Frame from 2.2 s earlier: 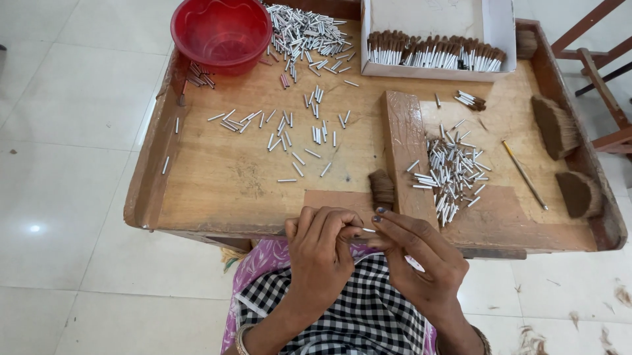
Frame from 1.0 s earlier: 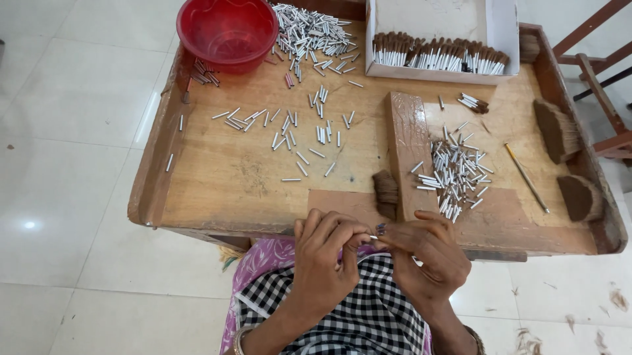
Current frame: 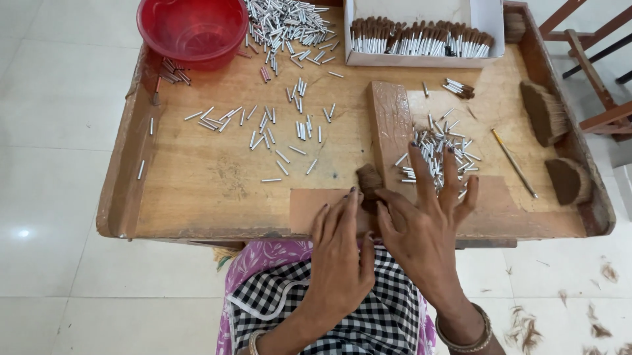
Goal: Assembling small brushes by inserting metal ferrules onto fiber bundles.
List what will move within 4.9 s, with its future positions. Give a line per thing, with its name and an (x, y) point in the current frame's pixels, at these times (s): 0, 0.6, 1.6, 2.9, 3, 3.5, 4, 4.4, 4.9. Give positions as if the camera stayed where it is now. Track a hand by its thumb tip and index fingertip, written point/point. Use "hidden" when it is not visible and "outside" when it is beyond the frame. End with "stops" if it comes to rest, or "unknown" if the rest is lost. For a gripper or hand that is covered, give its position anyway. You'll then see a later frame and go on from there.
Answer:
silver metal ferrule: (272, 180) (272, 180) (272, 180) (356, 233) (355, 232) (355, 231) (365, 240) hidden hidden
small brown fiber tuft: hidden (385, 206) (360, 235) (361, 239) (360, 238) (360, 236) (369, 244) hidden hidden
left hand: (368, 237)/(352, 193) (367, 205)/(366, 186) (361, 238)/(357, 234) (339, 232)/(339, 232) (341, 229)/(337, 230) (336, 229)/(336, 230) (349, 235)/(347, 241) (369, 241)/(355, 198) (367, 208)/(365, 193)
right hand: (381, 205)/(383, 196) (389, 218)/(392, 207) (388, 235)/(376, 228) (381, 242)/(368, 226) (379, 242)/(368, 229) (372, 238)/(363, 221) (388, 240)/(379, 236) (398, 215)/(409, 201) (376, 209)/(378, 204)

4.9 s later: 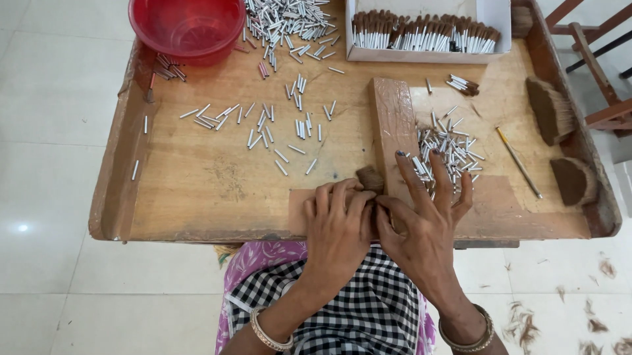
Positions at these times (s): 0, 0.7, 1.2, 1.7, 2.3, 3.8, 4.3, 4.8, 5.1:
silver metal ferrule: (281, 168) (281, 168) (281, 168) (282, 178) (365, 244) (369, 247) (406, 203) (398, 146) (398, 146)
small brown fiber tuft: hidden (389, 229) (376, 239) (360, 231) (372, 249) (375, 249) hidden hidden hidden
left hand: (370, 208)/(368, 193) (384, 233)/(379, 226) (374, 242)/(368, 236) (272, 178)/(272, 173) (349, 244)/(350, 243) (348, 241)/(353, 244) (366, 236)/(360, 209) (368, 214)/(365, 190) (368, 211)/(367, 195)
right hand: (379, 210)/(382, 205) (394, 243)/(404, 217) (390, 244)/(386, 233) (379, 229)/(366, 228) (391, 243)/(383, 241) (393, 249)/(386, 245) (417, 223)/(414, 220) (378, 211)/(381, 204) (385, 221)/(387, 211)

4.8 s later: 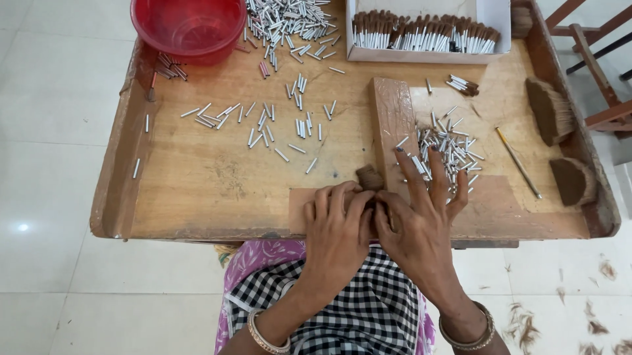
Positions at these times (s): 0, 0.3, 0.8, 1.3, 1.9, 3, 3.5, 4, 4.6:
silver metal ferrule: (311, 166) (311, 166) (311, 166) (311, 166) (375, 228) (354, 224) (366, 236) (379, 234) hidden
small brown fiber tuft: hidden (387, 212) (387, 226) (382, 240) (383, 233) (360, 228) (371, 241) (388, 238) hidden
left hand: (369, 213)/(366, 189) (370, 210)/(369, 194) (379, 231)/(377, 223) (378, 243)/(374, 236) (355, 229)/(364, 225) (339, 228)/(342, 222) (343, 235)/(350, 233) (362, 236)/(362, 228) (368, 214)/(364, 192)
right hand: (379, 210)/(382, 203) (386, 220)/(389, 210) (388, 240)/(395, 212) (395, 243)/(388, 233) (393, 233)/(393, 227) (380, 239)/(366, 226) (387, 238)/(377, 235) (407, 234)/(399, 235) (376, 211)/(378, 203)

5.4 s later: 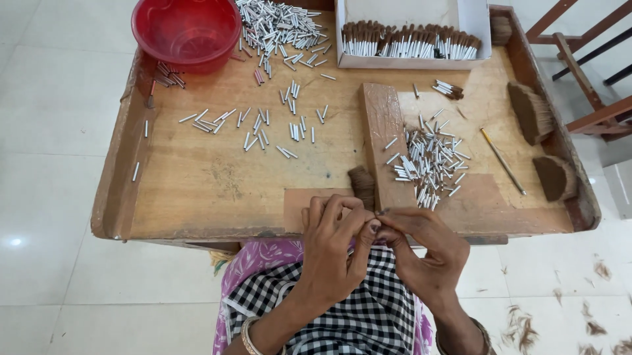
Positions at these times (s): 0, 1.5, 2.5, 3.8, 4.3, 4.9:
silver metal ferrule: (282, 152) (357, 238) (344, 232) (353, 244) (374, 220) hidden
small brown fiber tuft: (379, 220) (367, 238) (353, 233) (361, 245) (388, 223) hidden
left hand: (372, 226)/(371, 219) (338, 239)/(346, 229) (332, 229)/(333, 224) (337, 256)/(350, 238) (354, 236)/(351, 206) (356, 208)/(353, 188)
right hand: (385, 229)/(386, 215) (386, 234)/(378, 230) (373, 236)/(362, 227) (374, 240)/(368, 238) (398, 217)/(393, 218) (365, 205)/(366, 198)

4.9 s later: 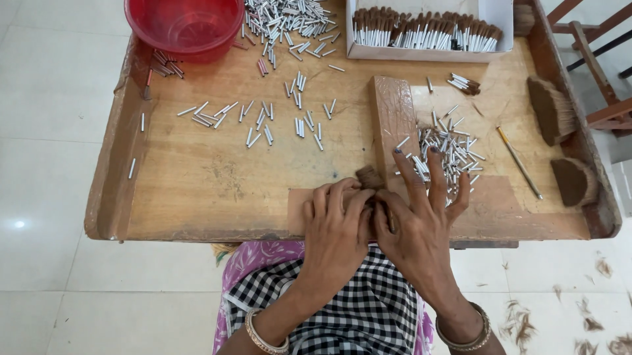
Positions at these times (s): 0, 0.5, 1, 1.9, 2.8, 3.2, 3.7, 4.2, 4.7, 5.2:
brown fiber bundle: (370, 181) (376, 182) (369, 195) (369, 195) (369, 195) (369, 195) (369, 195) (374, 197) (371, 201) (372, 205)
silver metal ferrule: (318, 142) (318, 142) (318, 142) (316, 159) (368, 244) (355, 238) (365, 245) hidden hidden hidden
small brown fiber tuft: hidden (394, 225) (388, 237) (393, 236) (375, 248) (361, 240) (372, 247) hidden hidden hidden
left hand: (368, 212)/(367, 190) (374, 211)/(380, 189) (379, 239)/(382, 233) (304, 160)/(309, 150) (347, 240)/(352, 236) (340, 238)/(343, 232) (343, 242)/(350, 242) (354, 183)/(357, 147) (344, 180)/(362, 146) (365, 215)/(368, 193)
right hand: (378, 209)/(380, 201) (401, 228)/(404, 220) (417, 232)/(404, 227) (410, 231)/(402, 226) (394, 243)/(387, 239) (376, 246)/(369, 235) (389, 243)/(382, 243) (377, 234)/(392, 170) (374, 225)/(377, 189) (379, 211)/(383, 197)

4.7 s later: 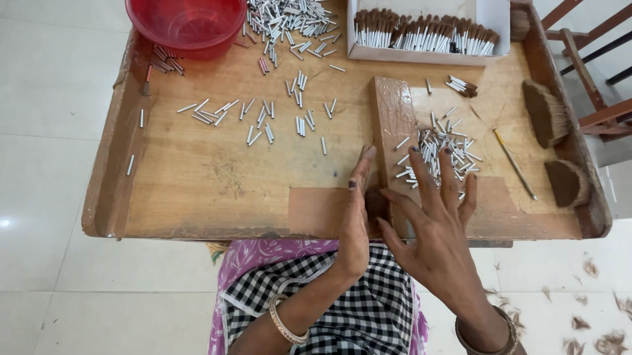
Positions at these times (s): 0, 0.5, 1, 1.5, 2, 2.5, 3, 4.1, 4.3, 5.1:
silver metal ferrule: (249, 134) (249, 134) (249, 134) (249, 134) (249, 134) (271, 170) (374, 252) (364, 253) (368, 255) hidden
small brown fiber tuft: hidden hidden (391, 224) (392, 238) (382, 238) (369, 235) (382, 254) (371, 255) (374, 256) hidden
left hand: (350, 184)/(367, 152) (369, 220)/(373, 198) (378, 218)/(381, 202) (385, 238)/(382, 234) (373, 238)/(370, 232) (262, 174)/(262, 167) (365, 248)/(362, 248) (345, 247)/(349, 248) (352, 248)/(354, 251) (369, 248)/(361, 200)
right hand: (378, 230)/(382, 195) (382, 216)/(387, 203) (399, 234)/(407, 226) (411, 238)/(402, 230) (405, 242)/(392, 231) (392, 238)/(381, 229) (395, 251)/(392, 248) (389, 247)/(382, 244) (389, 254)/(382, 250) (383, 221)/(387, 213)

